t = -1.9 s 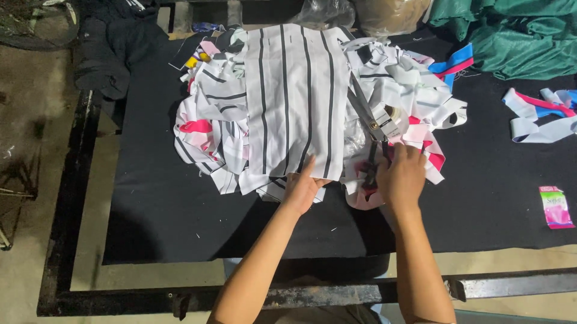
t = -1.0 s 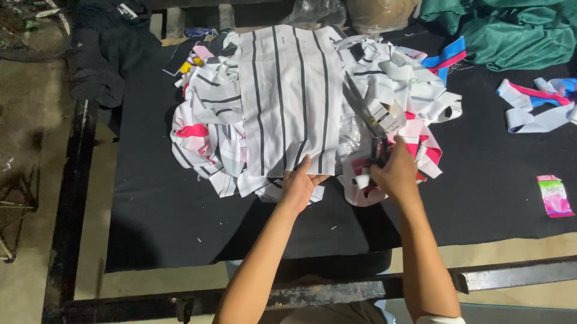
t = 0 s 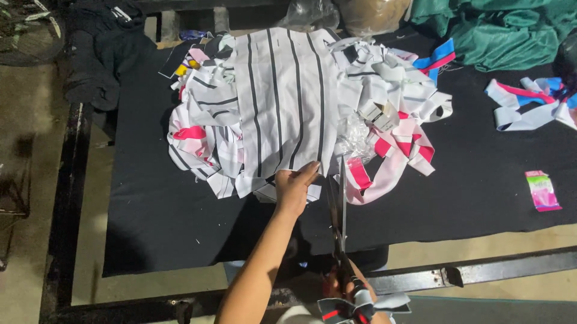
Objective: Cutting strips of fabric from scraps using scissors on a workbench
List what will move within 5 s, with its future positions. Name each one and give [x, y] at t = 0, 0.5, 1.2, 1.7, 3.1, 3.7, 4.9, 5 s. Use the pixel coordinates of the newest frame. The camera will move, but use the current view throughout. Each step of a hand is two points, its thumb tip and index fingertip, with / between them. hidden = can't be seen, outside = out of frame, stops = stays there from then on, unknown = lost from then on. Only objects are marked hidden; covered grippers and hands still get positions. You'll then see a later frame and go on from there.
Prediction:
large tailor's scissors with fabric-wrapped handle: [340, 238] [338, 226] [332, 215] [334, 211] [337, 210] [341, 206] [344, 198] [343, 199]
left hand: [315, 164]/[312, 172] [320, 172]/[319, 171] [321, 175]/[319, 177] [322, 175]/[317, 176] [322, 174]/[311, 185] [326, 176]/[323, 174] stops
right hand: [352, 273]/[339, 264] [337, 273]/[329, 245] [324, 260]/[328, 233] [329, 256]/[329, 231] [330, 256]/[336, 230] [339, 249]/[333, 229] [351, 239]/[352, 249] [349, 239]/[340, 243]

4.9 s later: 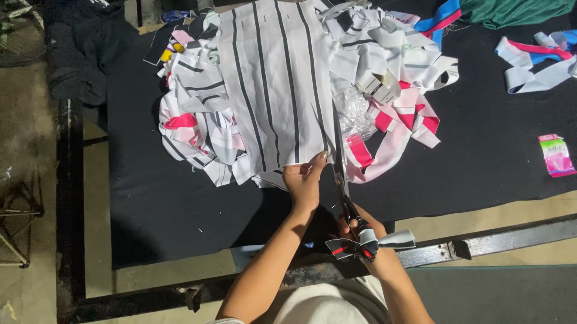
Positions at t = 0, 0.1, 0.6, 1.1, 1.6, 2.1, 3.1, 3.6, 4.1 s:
large tailor's scissors with fabric-wrapped handle: [341, 177] [340, 178] [340, 178] [341, 178] [346, 178] [343, 176] [341, 159] [383, 152] [387, 147]
left hand: [324, 156]/[321, 151] [324, 156]/[320, 151] [324, 157]/[319, 151] [324, 156]/[319, 153] [324, 155]/[321, 155] [323, 154]/[320, 157] [333, 154]/[323, 158] [310, 149]/[305, 154] [304, 148]/[302, 143]
right hand: [351, 219]/[352, 229] [349, 219]/[341, 223] [346, 217]/[335, 221] [343, 219]/[338, 226] [345, 219]/[343, 200] [347, 220]/[341, 201] [340, 195]/[339, 187] [371, 189]/[388, 161] [370, 186]/[401, 161]

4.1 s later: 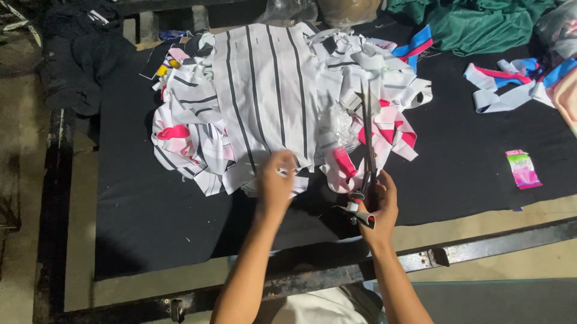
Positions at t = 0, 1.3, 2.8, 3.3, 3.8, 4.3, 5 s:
white fabric piece with black stripes: [266, 97] [267, 97] [283, 111] [287, 139] [277, 64] [297, 91] [292, 95]
large tailor's scissors with fabric-wrapped handle: [371, 158] [373, 154] [371, 148] [371, 148] [371, 148] [371, 148] [367, 144]
left hand: [293, 159]/[292, 154] [244, 143]/[240, 144] [280, 184]/[284, 176] [263, 216]/[241, 217] [247, 109]/[238, 135] [280, 148]/[279, 152] [272, 134]/[277, 140]
right hand: [355, 196]/[383, 172] [360, 194]/[378, 172] [333, 147]/[340, 147] [336, 190]/[326, 188] [347, 82]/[346, 84] [346, 123]/[347, 123] [369, 149]/[375, 145]

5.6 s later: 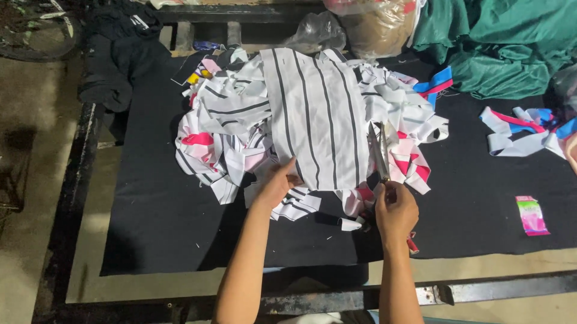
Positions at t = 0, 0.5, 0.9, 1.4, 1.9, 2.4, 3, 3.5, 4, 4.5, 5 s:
large tailor's scissors with fabric-wrapped handle: [384, 176] [388, 181] [389, 181] [391, 181] [394, 189] [369, 221] [335, 251] [327, 243] [325, 229] stops
left hand: [300, 154]/[296, 163] [296, 152]/[293, 150] [303, 166]/[308, 155] [306, 160]/[311, 164] [300, 164]/[297, 166] [303, 179]/[303, 169] [300, 176]/[299, 167] [301, 179]/[296, 168] [307, 186]/[300, 164] [309, 188]/[305, 171] [310, 190]/[309, 168]
right hand: [384, 187]/[387, 184] [379, 213]/[398, 207] [371, 220]/[398, 207] [377, 223]/[399, 209] [392, 220]/[389, 211] [393, 267]/[368, 248] [348, 286]/[327, 273] [334, 282]/[316, 266] [325, 271]/[314, 261] [321, 268]/[316, 257] [322, 267]/[318, 256]

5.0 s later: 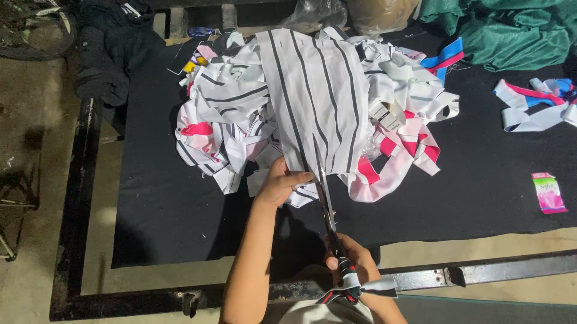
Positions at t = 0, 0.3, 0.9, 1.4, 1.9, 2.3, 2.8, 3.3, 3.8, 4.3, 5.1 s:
large tailor's scissors with fabric-wrapped handle: [329, 215] [331, 215] [331, 214] [332, 215] [331, 214] [332, 215] [331, 214] [332, 212] [332, 213] [379, 237] [407, 135]
right hand: [326, 255]/[322, 243] [327, 253]/[322, 243] [327, 251]/[323, 242] [328, 250]/[324, 242] [328, 249]/[324, 243] [327, 248]/[325, 245] [327, 248]/[327, 242] [327, 248]/[329, 240] [328, 252]/[330, 243] [392, 273]/[380, 263] [405, 170]/[413, 156]

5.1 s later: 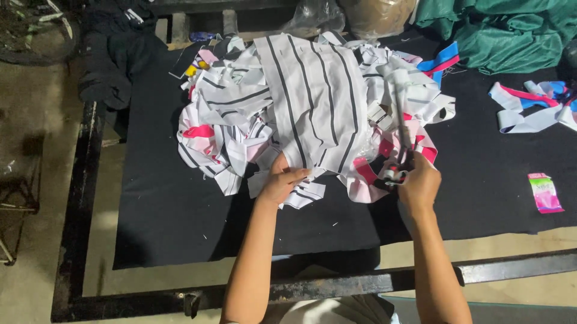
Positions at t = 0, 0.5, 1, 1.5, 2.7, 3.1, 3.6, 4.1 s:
white fabric piece with black stripes: [315, 104] [314, 104] [312, 105] [298, 138] [306, 114] [310, 111] stops
large tailor's scissors with fabric-wrapped handle: [404, 137] [397, 141] stops
left hand: [310, 173]/[305, 151] [310, 158]/[299, 163] [312, 155]/[311, 160] [329, 218]/[311, 226] [294, 141]/[293, 150] [298, 146]/[291, 147] [305, 170]/[303, 149] [303, 169]/[298, 145]
right hand: [403, 172]/[410, 157] [386, 181]/[415, 153] [389, 180]/[416, 163] [342, 195]/[332, 193] [350, 149]/[352, 139] [379, 142]/[388, 129] [403, 171]/[415, 154] [403, 177]/[414, 159]

